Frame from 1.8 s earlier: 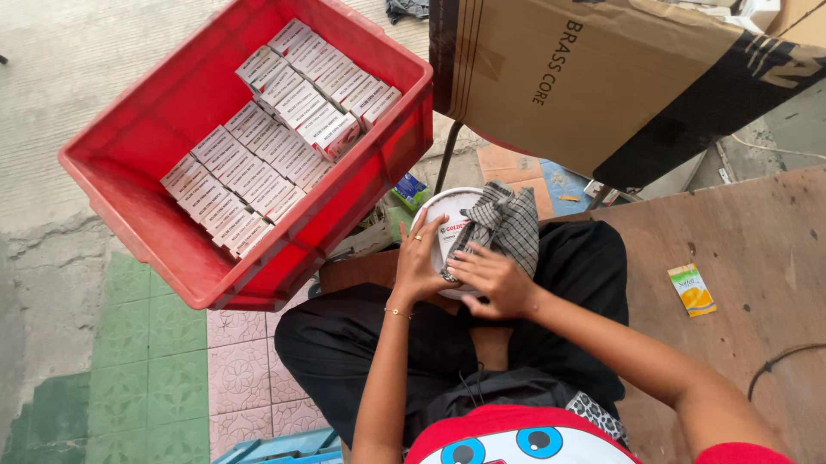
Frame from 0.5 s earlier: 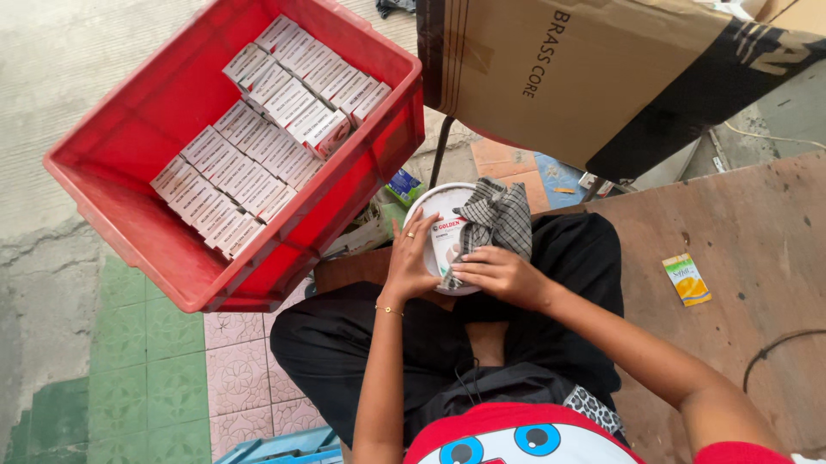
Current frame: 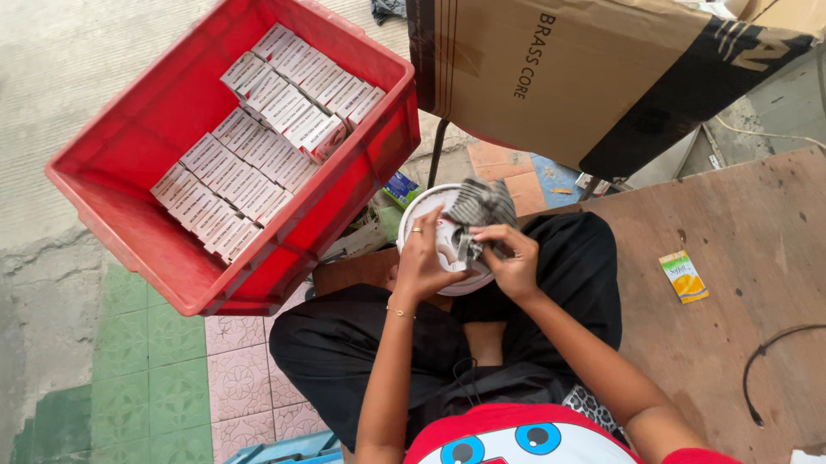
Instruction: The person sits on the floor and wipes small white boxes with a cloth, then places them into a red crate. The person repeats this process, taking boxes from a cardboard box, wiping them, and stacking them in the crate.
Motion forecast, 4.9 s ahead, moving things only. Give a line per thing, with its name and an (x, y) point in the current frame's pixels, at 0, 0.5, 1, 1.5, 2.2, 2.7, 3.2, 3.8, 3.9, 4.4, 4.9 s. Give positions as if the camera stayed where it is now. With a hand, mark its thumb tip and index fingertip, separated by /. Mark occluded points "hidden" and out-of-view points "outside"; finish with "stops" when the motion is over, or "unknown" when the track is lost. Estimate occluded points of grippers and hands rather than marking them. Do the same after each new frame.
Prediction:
small white printed box: (449, 245) (435, 248) (439, 250) (437, 248) (441, 247) (448, 250) (427, 252) (433, 248) (430, 247) (429, 233) (432, 239)
left hand: (469, 276)/(443, 204) (457, 285)/(433, 218) (458, 288)/(435, 219) (460, 285)/(437, 219) (461, 286)/(435, 217) (470, 276)/(435, 216) (446, 285)/(408, 226) (449, 273)/(408, 221) (445, 270)/(408, 221) (440, 263)/(405, 229) (445, 275)/(411, 224)
right hand: (474, 241)/(473, 240) (457, 301)/(436, 259) (475, 305)/(458, 279) (462, 297)/(431, 270) (456, 267)/(430, 252) (461, 267)/(435, 232) (441, 284)/(434, 242) (432, 271)/(433, 227) (428, 264)/(434, 222) (403, 272)/(411, 231) (432, 318)/(428, 264)

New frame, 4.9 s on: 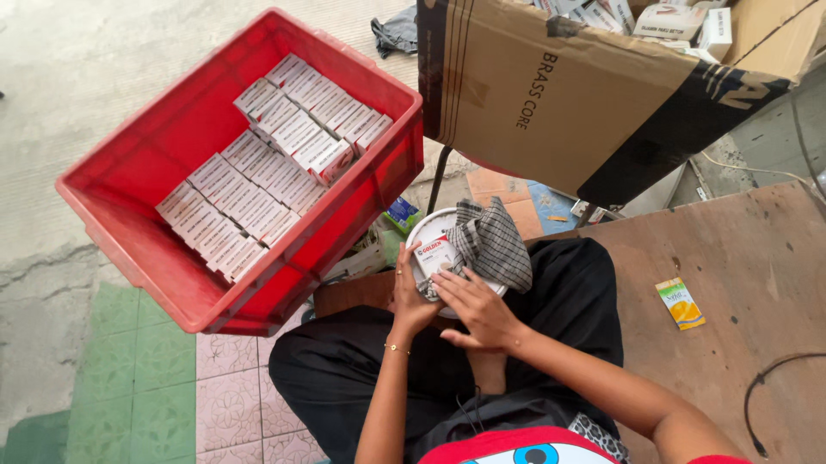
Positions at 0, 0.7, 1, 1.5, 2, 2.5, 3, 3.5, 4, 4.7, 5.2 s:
left hand: (448, 297)/(416, 246) (454, 298)/(419, 245) (450, 297)/(415, 245) (450, 298)/(416, 245) (449, 296)/(415, 243) (446, 301)/(415, 247) (446, 299)/(414, 245) (463, 316)/(416, 239) (467, 301)/(443, 234) (457, 307)/(435, 245) (453, 307)/(433, 243)
right hand: (436, 339)/(432, 286) (459, 315)/(449, 281) (428, 317)/(421, 272) (447, 286)/(443, 251) (438, 284)/(441, 244) (426, 315)/(424, 270) (432, 315)/(424, 278) (476, 284)/(473, 280) (466, 309)/(449, 290) (458, 301)/(441, 284) (452, 309)/(445, 294)

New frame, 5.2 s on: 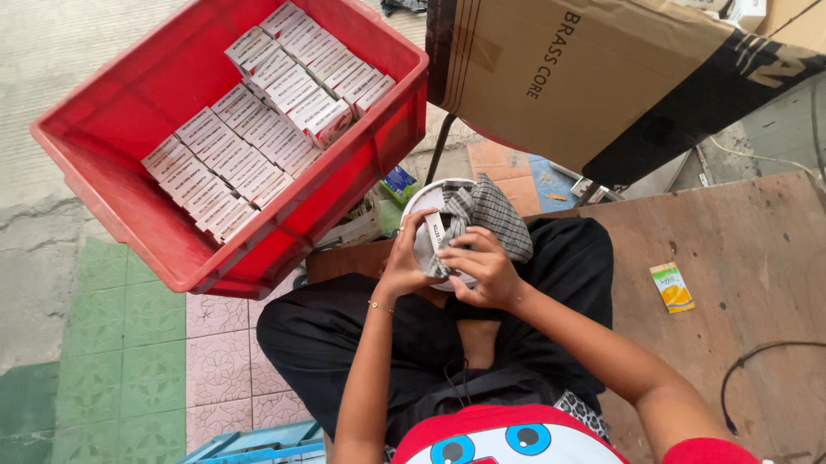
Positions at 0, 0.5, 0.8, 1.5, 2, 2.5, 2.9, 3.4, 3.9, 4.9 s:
small white printed box: (436, 237) (438, 237) (432, 248) (440, 239) (411, 265) (355, 112) (365, 68) (378, 83) (369, 91) (371, 111)
left hand: (449, 278)/(432, 211) (454, 275)/(430, 212) (436, 274)/(422, 219) (441, 229)/(421, 203) (393, 277)/(377, 260) (322, 152)/(301, 116) (308, 63)/(328, 71) (336, 63)/(357, 82) (334, 57)/(346, 88) (361, 77)/(366, 100)
right hand: (448, 279)/(442, 263) (458, 283)/(444, 252) (421, 263)/(423, 225) (469, 288)/(462, 267) (449, 287)/(462, 270) (374, 127)/(387, 93) (384, 68)/(387, 48) (384, 81)/(396, 73) (399, 104)/(400, 97) (385, 117)/(382, 107)

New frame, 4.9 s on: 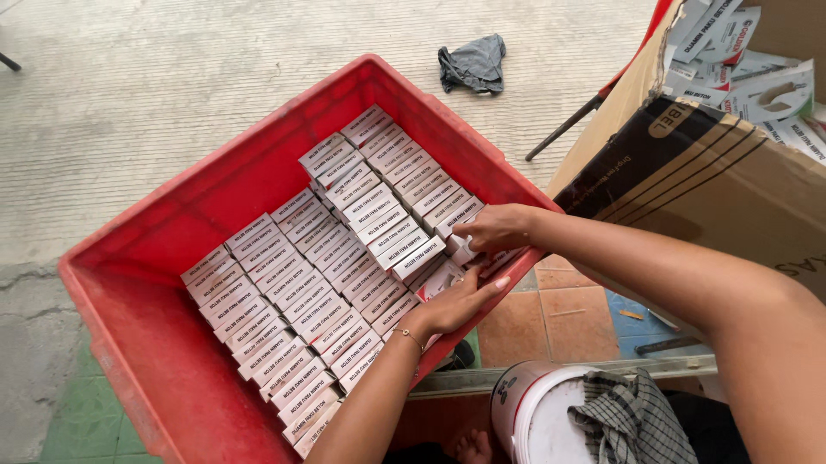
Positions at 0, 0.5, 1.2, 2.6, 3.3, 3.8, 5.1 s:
small white printed box: (465, 241) (462, 233) (497, 233) stops
small white printed box: hidden hidden hidden (779, 116) (782, 116) (793, 104) outside
left hand: (517, 273)/(491, 265) (508, 275)/(477, 264) (588, 288)/(546, 232) (756, 162)/(722, 129) (773, 126)/(731, 92) outside/(780, 75) outside/(711, 442)
right hand: (487, 257)/(484, 245) (491, 254)/(482, 242) (558, 297)/(558, 247) (795, 143)/(811, 108) (801, 82)/(812, 93) (772, 95)/(774, 69) (703, 414)/(668, 373)

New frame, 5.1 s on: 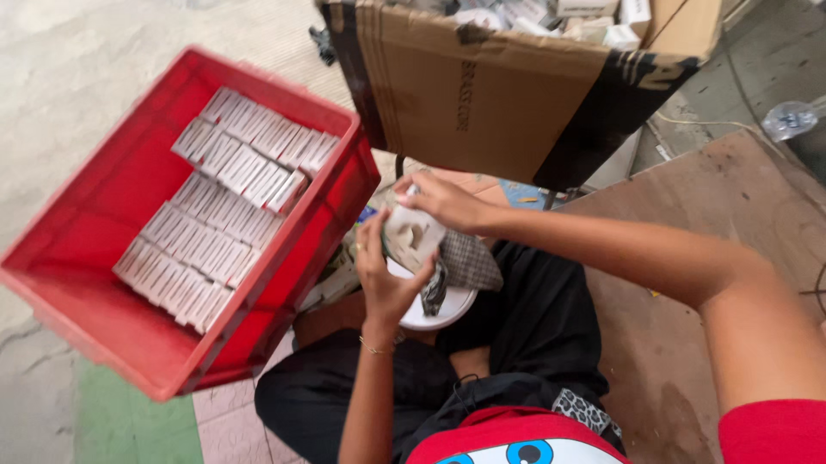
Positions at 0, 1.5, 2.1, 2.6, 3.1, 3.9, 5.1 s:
grey checkered cloth: (462, 267) (446, 231) (454, 239) stops
small white printed box: (413, 236) (417, 278) (410, 282) (409, 273) (410, 283) (409, 269) (409, 280)
left hand: (435, 255)/(385, 207) (439, 307)/(389, 259) stops
right hand: (400, 199)/(397, 189) (441, 237)/(449, 239) (413, 286)/(415, 276) (420, 316)/(408, 293) (413, 306)/(403, 266) (422, 323)/(407, 292) (424, 308)/(413, 271)

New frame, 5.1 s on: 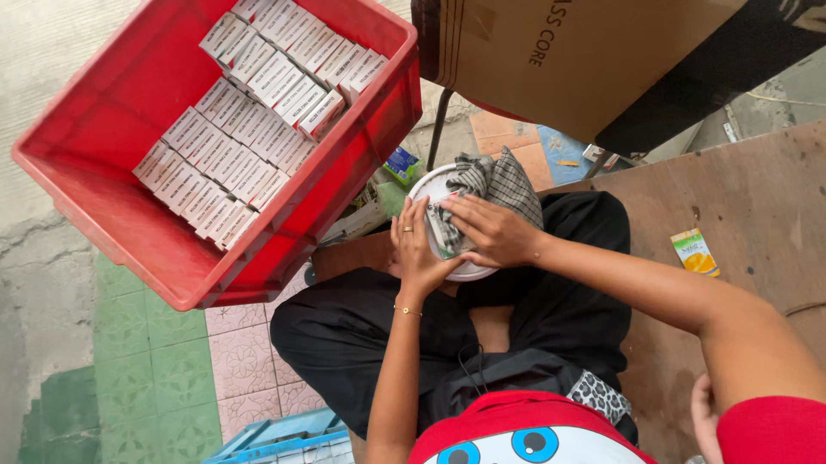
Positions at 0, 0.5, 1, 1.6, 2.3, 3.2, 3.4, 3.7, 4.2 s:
left hand: (472, 260)/(428, 199) (467, 258)/(428, 199) (470, 255)/(428, 199) (472, 266)/(428, 200) (463, 258)/(425, 199) (455, 258)/(414, 204) (458, 257)/(416, 205) (465, 263)/(415, 203) (456, 258)/(416, 203)
right hand: (458, 259)/(451, 218) (455, 278)/(443, 235) (451, 253)/(447, 214) (445, 269)/(444, 226) (442, 247)/(445, 209) (443, 268)/(434, 230) (447, 274)/(437, 232) (435, 264)/(438, 216) (434, 276)/(433, 234)

